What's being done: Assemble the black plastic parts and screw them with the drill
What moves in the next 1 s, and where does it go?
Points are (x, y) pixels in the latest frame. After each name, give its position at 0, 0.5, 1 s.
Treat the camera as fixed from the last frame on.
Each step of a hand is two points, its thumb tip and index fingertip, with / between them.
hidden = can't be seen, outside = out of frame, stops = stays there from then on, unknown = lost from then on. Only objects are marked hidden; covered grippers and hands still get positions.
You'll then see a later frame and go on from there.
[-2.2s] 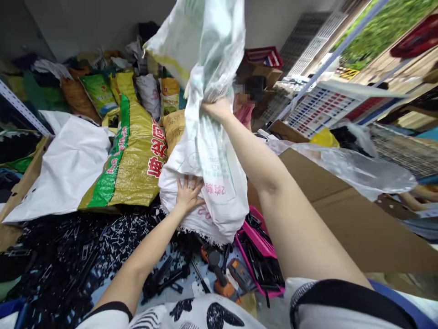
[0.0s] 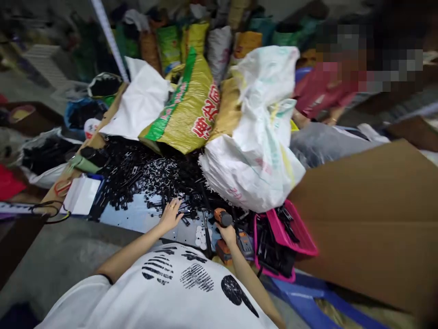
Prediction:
left hand: (182, 214)/(182, 201) (171, 225)/(169, 212) (159, 224)/(161, 212)
right hand: (216, 223)/(221, 222) (216, 230)/(225, 227) (220, 242)/(237, 240)

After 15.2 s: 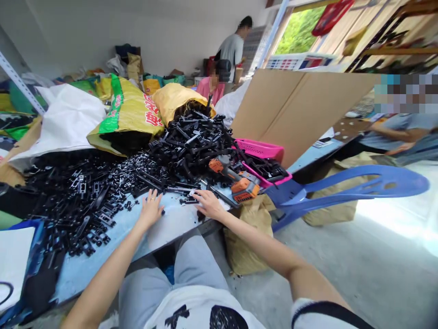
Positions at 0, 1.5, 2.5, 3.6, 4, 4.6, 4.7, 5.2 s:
bunch of black plastic parts: (192, 164) (176, 163) (172, 159) hidden hidden hidden hidden hidden
left hand: (162, 207)/(162, 196) (155, 156)/(160, 143) (122, 248)/(122, 239) unknown
right hand: (196, 207)/(191, 197) (182, 157)/(179, 156) (150, 174)/(150, 172) (270, 159)/(272, 161) (265, 153)/(269, 152) (126, 159)/(125, 158) (122, 155)/(123, 155) (124, 153)/(127, 148)

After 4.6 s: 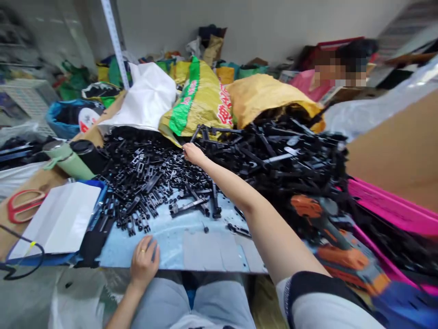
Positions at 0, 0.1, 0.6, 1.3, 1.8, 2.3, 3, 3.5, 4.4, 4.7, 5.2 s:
flat black plastic base piece: hidden hidden (184, 134) (206, 248) (212, 200) (207, 241) (209, 246) (204, 252) (203, 248) (214, 259) (214, 258)
small black plastic clip: hidden hidden hidden (186, 230) (188, 195) (188, 233) (197, 237) (185, 246) hidden hidden hidden
long black plastic arm piece: hidden hidden hidden hidden hidden hidden hidden hidden (217, 216) (201, 250) (200, 249)
left hand: (156, 248)/(158, 243) (156, 247)/(157, 242) (153, 242)/(153, 233) (186, 233)/(183, 223) (195, 198)/(194, 193) (191, 237)/(189, 226) (196, 248)/(198, 234) (188, 245)/(185, 229) (199, 228)/(195, 216) (216, 247)/(214, 244) (220, 270)/(211, 243)
right hand: (185, 153)/(184, 151) (182, 146)/(183, 146) (185, 145)/(189, 141) (211, 252)/(207, 239) (213, 201)/(215, 200) (202, 245)/(197, 229) (202, 248)/(196, 229) (194, 218)/(191, 207) (219, 209)/(213, 209) (222, 266)/(221, 255) (221, 263)/(225, 256)

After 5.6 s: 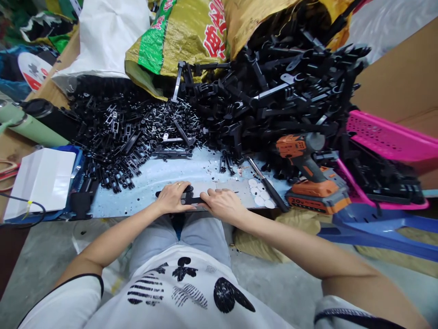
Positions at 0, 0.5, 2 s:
flat black plastic base piece: (194, 201) (200, 191) (183, 189)
long black plastic arm piece: (181, 196) (173, 204) (173, 204)
left hand: (195, 207)/(192, 187) (192, 178)/(191, 167) (168, 191)/(166, 192)
right hand: (200, 204)/(205, 199) (204, 192)/(209, 187) (200, 183)/(196, 184)

